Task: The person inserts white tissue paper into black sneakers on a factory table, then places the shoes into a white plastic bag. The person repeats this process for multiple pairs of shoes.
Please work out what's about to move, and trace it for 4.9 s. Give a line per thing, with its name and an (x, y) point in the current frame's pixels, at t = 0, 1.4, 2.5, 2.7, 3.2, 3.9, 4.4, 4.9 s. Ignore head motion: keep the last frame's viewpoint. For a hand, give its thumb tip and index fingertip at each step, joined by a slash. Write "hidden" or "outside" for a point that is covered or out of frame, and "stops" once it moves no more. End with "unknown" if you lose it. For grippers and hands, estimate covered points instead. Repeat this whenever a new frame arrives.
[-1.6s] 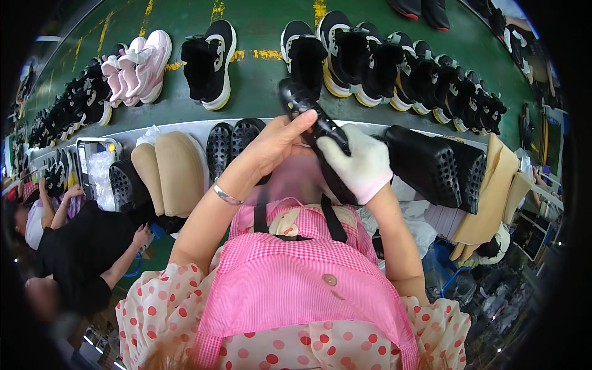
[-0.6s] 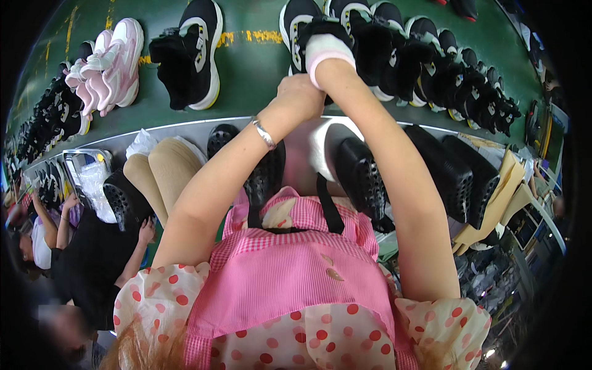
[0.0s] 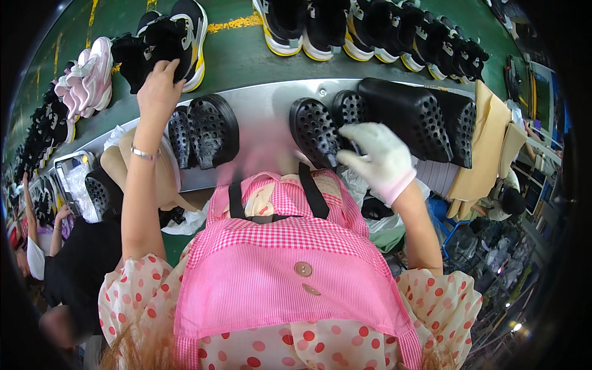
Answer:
black sneaker with white and yellow sole: (280, 20) (280, 20) (264, 15) (251, 23) (213, 31) (205, 39) stops
black perforated plastic shoe insert: (314, 131) (299, 41) hidden hidden hidden hidden hidden hidden
black perforated plastic shoe insert: hidden hidden hidden hidden (333, 132) (333, 132) (333, 132) (336, 113)
left hand: (181, 78)/(176, 61) (278, 54)/(272, 39) (278, 51)/(267, 46) (274, 50)/(264, 53) (226, 70)/(218, 64) (294, 128)/(293, 109) (301, 143)/(303, 125) (343, 111)/(347, 103)
right hand: (343, 155)/(346, 131) (304, 47)/(321, 48) (275, 5)/(281, 8) (327, 26)/(326, 25) (379, 148)/(385, 126) (374, 148)/(380, 124) (378, 153)/(387, 127) (355, 156)/(365, 113)

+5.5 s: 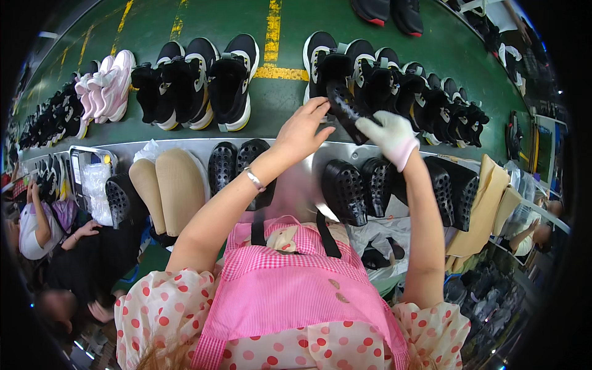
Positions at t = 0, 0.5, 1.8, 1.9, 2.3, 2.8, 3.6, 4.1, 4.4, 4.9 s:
black sneaker with white and yellow sole: (324, 63) (322, 63) (341, 106) (360, 124) (346, 158) (348, 154) (263, 75) (254, 76) stops
black perforated plastic shoe insert: hidden hidden hidden hidden hidden hidden (362, 189) (367, 195) (342, 167) (365, 104)
left hand: (331, 127)/(329, 105) (328, 119)/(324, 115) (329, 181)/(321, 176) (328, 198)/(325, 193) (318, 227)/(317, 224) (316, 226)/(316, 222) (275, 116)/(278, 91) (355, 154)/(368, 158) (331, 131)/(335, 134) (349, 122)/(346, 108)
right hand: (358, 122)/(372, 129) (323, 81)/(326, 83) (398, 150)/(408, 121) (388, 132)/(400, 97) (387, 118)/(378, 120) (379, 105)/(368, 108) (363, 221)/(370, 198) (375, 235)/(387, 194) (358, 200)/(361, 172) (378, 120)/(384, 122)

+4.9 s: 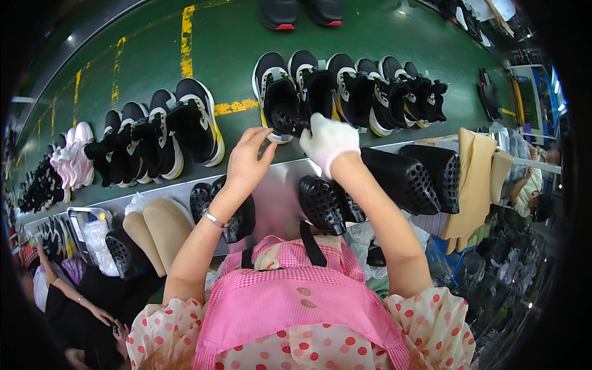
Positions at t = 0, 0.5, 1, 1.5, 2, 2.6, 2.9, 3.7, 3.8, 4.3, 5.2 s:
black sneaker with white and yellow sole: (277, 94) (272, 84) (271, 86) (252, 107) (198, 119) stops
black sneaker with white and yellow sole: (313, 85) (313, 85) (313, 85) (313, 85) (313, 85) (313, 85) (313, 85) (313, 85) (313, 85) (313, 85) (253, 83)
black perforated plastic shoe insert: hidden hidden hidden (336, 204) (332, 200) (341, 200) (337, 190) (344, 169) (349, 214) (277, 171) hidden
left hand: (276, 142)/(271, 128) (286, 137)/(282, 133) (290, 133)/(284, 136) (256, 141)/(252, 124) (300, 197)/(300, 182) (348, 215)/(341, 177) (347, 222)/(354, 199) (354, 204)/(346, 173) (338, 214)/(349, 188) (291, 187)/(287, 173) (254, 132)/(255, 126)
right hand: (305, 131)/(315, 130) (285, 116)/(285, 111) (283, 97)/(284, 97) (352, 214)/(356, 192) (345, 225)/(348, 197) (368, 218)/(373, 196) (365, 215)/(369, 188) (365, 191)/(365, 159) (361, 212)/(349, 180) (295, 207)/(309, 184) (267, 115)/(274, 110)

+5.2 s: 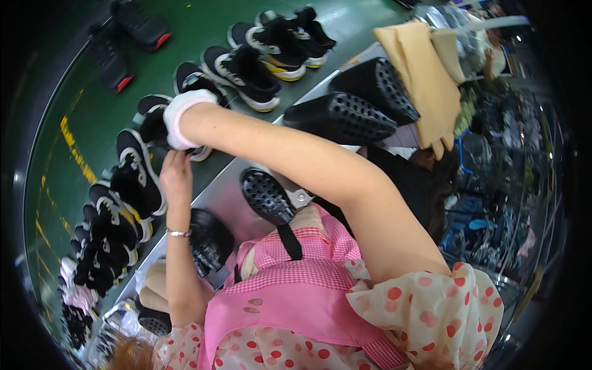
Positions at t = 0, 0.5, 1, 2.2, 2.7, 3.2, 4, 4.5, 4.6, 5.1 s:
black sneaker with white and yellow sole: (159, 118) (164, 122) (166, 117) (155, 161) stops
black sneaker with white and yellow sole: (199, 81) (199, 81) (199, 81) (199, 81) (199, 81) (199, 81) (191, 98) (190, 101) (189, 101) (182, 121)
black perforated plastic shoe insert: (267, 195) (267, 195) (267, 195) (274, 186) (266, 208) (233, 196) hidden hidden hidden hidden
left hand: (189, 155)/(186, 150) (200, 154)/(196, 147) (212, 145)/(214, 148) (248, 198)/(244, 183) (233, 195)/(245, 178) (209, 184)/(203, 171) (232, 136)/(224, 128) (229, 133)/(229, 135) (228, 135)/(226, 136) (206, 151)/(194, 138)
right hand: (182, 139)/(188, 129) (175, 131)/(186, 124) (171, 125)/(172, 123) (297, 209)/(284, 185) (302, 231)/(284, 198) (259, 214)/(261, 190) (213, 111)/(219, 107) (203, 105)/(203, 104) (201, 109)/(202, 108) (330, 153)/(323, 140)

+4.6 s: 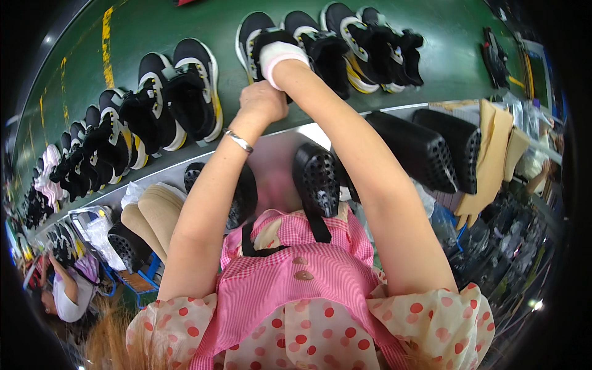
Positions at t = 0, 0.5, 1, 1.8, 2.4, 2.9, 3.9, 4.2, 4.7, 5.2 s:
black sneaker with white and yellow sole: (259, 46) (243, 65) (237, 78) stops
black sneaker with white and yellow sole: (314, 51) (314, 51) (314, 51) (314, 51) (314, 51) (314, 51) (314, 51) (298, 50) (293, 53) (274, 59)
black perforated plastic shoe insert: hidden (371, 174) (361, 161) (341, 167) (368, 173) (311, 168) (340, 102) hidden hidden hidden
left hand: (281, 103)/(277, 101) (251, 109)/(245, 89) (282, 144)/(288, 129) (352, 164)/(343, 141) (367, 158)/(373, 155) (307, 157)/(314, 142) (327, 123)/(319, 97) (320, 111)/(317, 97) (316, 106)/(315, 96) (284, 106)/(294, 74)
right hand: (268, 62)/(268, 60) (376, 182)/(375, 165) (350, 194)/(361, 172) (352, 205)/(369, 168) (370, 211)/(388, 177) (369, 189)/(384, 171) (353, 106)/(363, 111) (306, 66)/(318, 71) (313, 67)/(312, 65) (359, 186)/(363, 160)

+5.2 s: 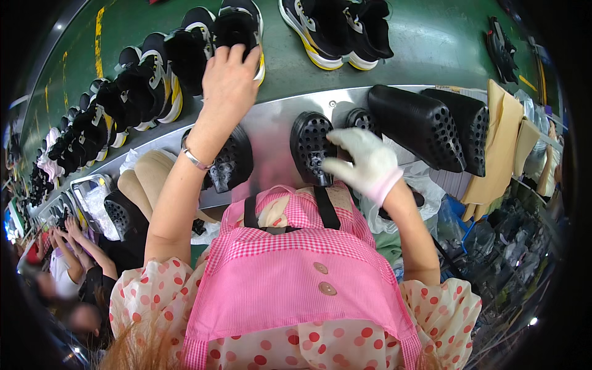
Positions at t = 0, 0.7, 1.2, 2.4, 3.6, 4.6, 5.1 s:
black sneaker with white and yellow sole: (238, 32) (229, 48) stops
black sneaker with white and yellow sole: (314, 31) (292, 36) (301, 50) (284, 30) (271, 46) stops
black perforated plastic shoe insert: (314, 148) (326, 154) (297, 137) hidden hidden hidden hidden
black perforated plastic shoe insert: hidden (368, 140) (368, 140) (368, 140) (369, 135) (350, 94) (378, 67)
left hand: (252, 80)/(260, 46) (297, 76)/(299, 53) (279, 99)/(294, 105) (304, 85)/(299, 82) (311, 125)/(308, 110) (354, 92)/(353, 91) (358, 72)/(358, 64)
right hand: (326, 166)/(333, 137) (334, 199)/(348, 162) (308, 178)/(325, 132) (294, 45)/(295, 44) (370, 166)/(373, 141) (360, 131)/(374, 112) (392, 85)/(401, 85)

